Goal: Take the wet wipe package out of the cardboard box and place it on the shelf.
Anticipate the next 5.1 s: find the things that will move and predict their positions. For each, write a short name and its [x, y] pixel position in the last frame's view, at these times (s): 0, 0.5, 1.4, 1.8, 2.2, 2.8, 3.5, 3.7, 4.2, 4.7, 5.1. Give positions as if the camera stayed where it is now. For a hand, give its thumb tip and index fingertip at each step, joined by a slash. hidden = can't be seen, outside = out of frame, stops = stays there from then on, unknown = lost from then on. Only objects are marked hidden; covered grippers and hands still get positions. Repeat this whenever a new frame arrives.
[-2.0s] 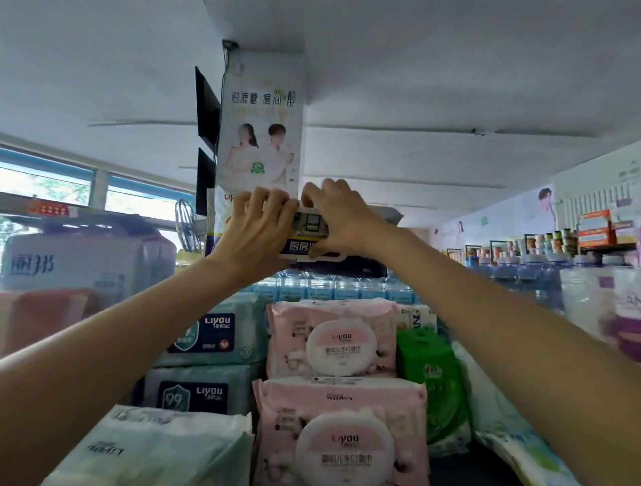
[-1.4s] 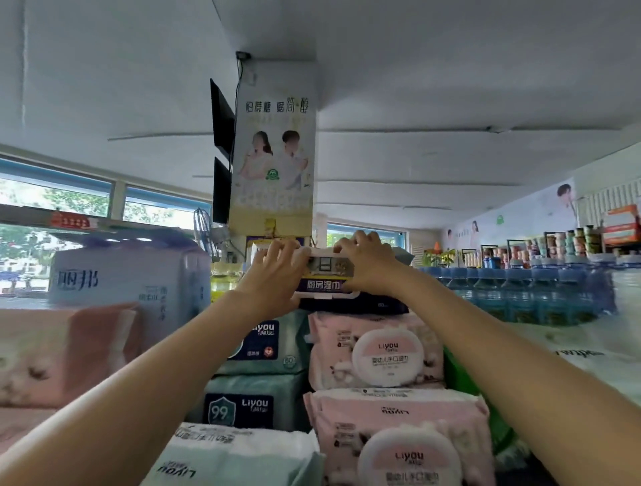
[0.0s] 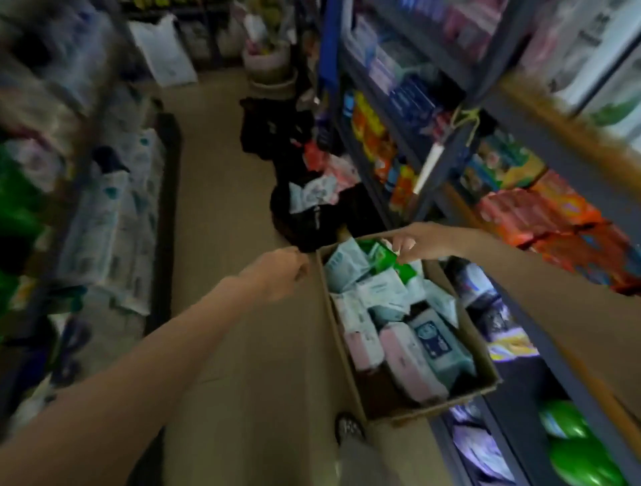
bunch of small white baby wipes packs: [384, 291] [384, 291] [386, 300] [379, 290] [370, 310] [315, 279] hidden hidden hidden hidden hidden
left hand: [301, 272]/[304, 267] [365, 302]/[367, 302] [344, 302]/[349, 302] [369, 287]/[358, 292] [373, 297]/[368, 298] [310, 270]/[311, 268] unknown
right hand: [397, 262]/[400, 257] [433, 318]/[426, 303] [389, 311]/[391, 298] [372, 287]/[372, 285] [433, 299]/[431, 286] [312, 265]/[308, 223] unknown

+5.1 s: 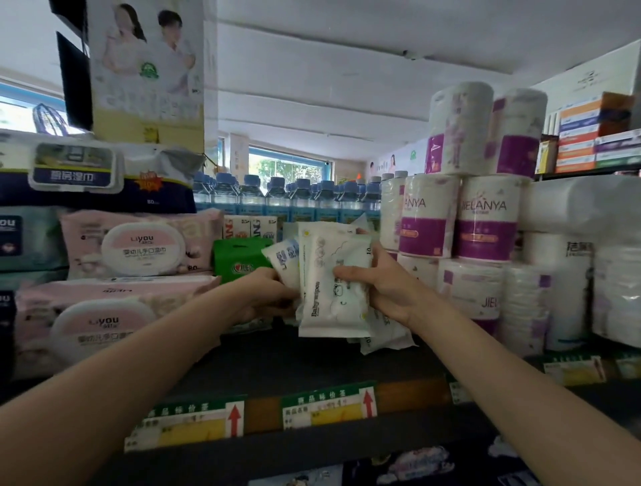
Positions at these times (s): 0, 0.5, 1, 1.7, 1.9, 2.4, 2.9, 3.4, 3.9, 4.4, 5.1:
bunch of small white baby wipes packs: [335, 281] [325, 324] [330, 227] [321, 321] [330, 315] [326, 309] stops
small blue and white wipes pack: [285, 263] [318, 263] stops
left hand: [297, 300]/[304, 291] [296, 298]/[297, 281] [316, 231]/[314, 233] [314, 343]/[315, 335] [323, 331]/[315, 299] [327, 306]/[314, 289] unknown
right hand: [333, 274]/[341, 234] [323, 319]/[327, 280] [342, 244]/[342, 235] [376, 349]/[378, 296] [371, 344]/[373, 292] [423, 343]/[415, 332] unknown

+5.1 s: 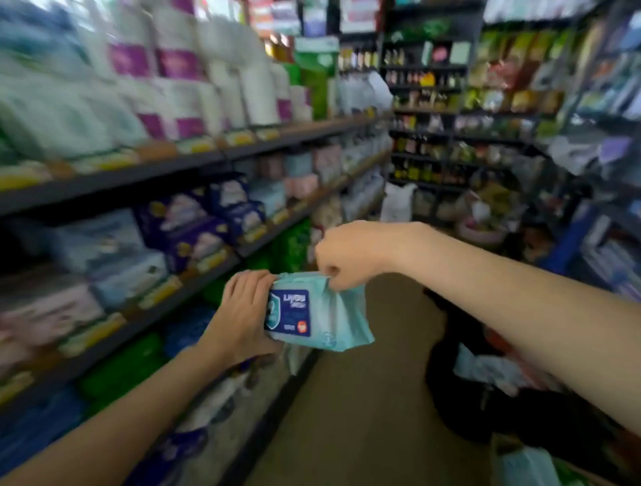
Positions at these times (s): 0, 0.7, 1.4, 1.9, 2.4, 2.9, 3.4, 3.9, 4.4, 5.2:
teal Liyou 99 wipes pack: [528, 468] [528, 468] [528, 468] [528, 468] [528, 468] [528, 468] [528, 468] [519, 469] [533, 442] [239, 222]
right hand: [332, 280]/[349, 275] outside outside outside outside [417, 340]/[414, 344] outside [542, 472]/[551, 483] [528, 417]/[545, 424] [267, 269]/[280, 223]

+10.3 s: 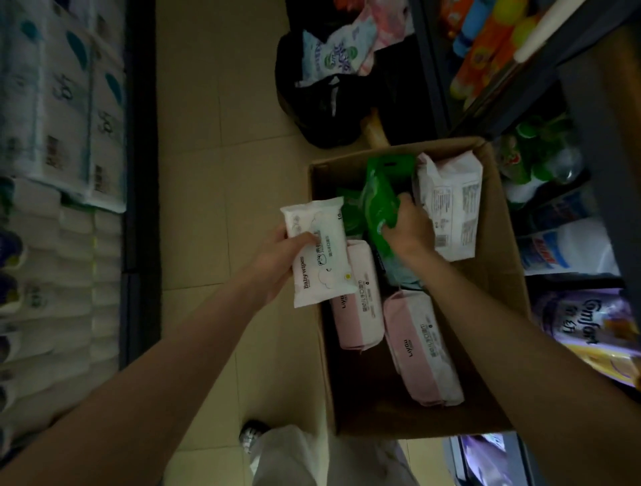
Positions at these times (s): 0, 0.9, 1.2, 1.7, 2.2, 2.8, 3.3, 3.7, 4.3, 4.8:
pink Liyou wipes pack: [359, 301] [359, 301] [359, 301] [359, 301] [359, 301] [359, 301] [359, 301] [359, 301] [359, 301] [354, 287]

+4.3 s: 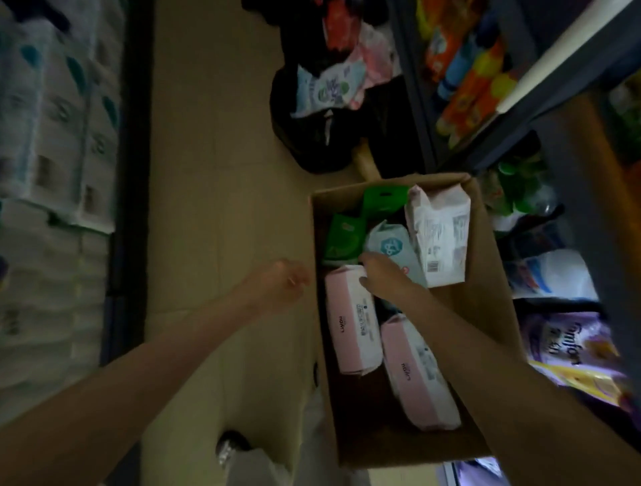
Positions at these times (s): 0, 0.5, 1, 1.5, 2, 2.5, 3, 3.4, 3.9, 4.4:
left hand: [294, 281]/[307, 274] [307, 284]/[294, 252] unknown
right hand: [366, 274]/[364, 271] [354, 275]/[346, 278] unknown

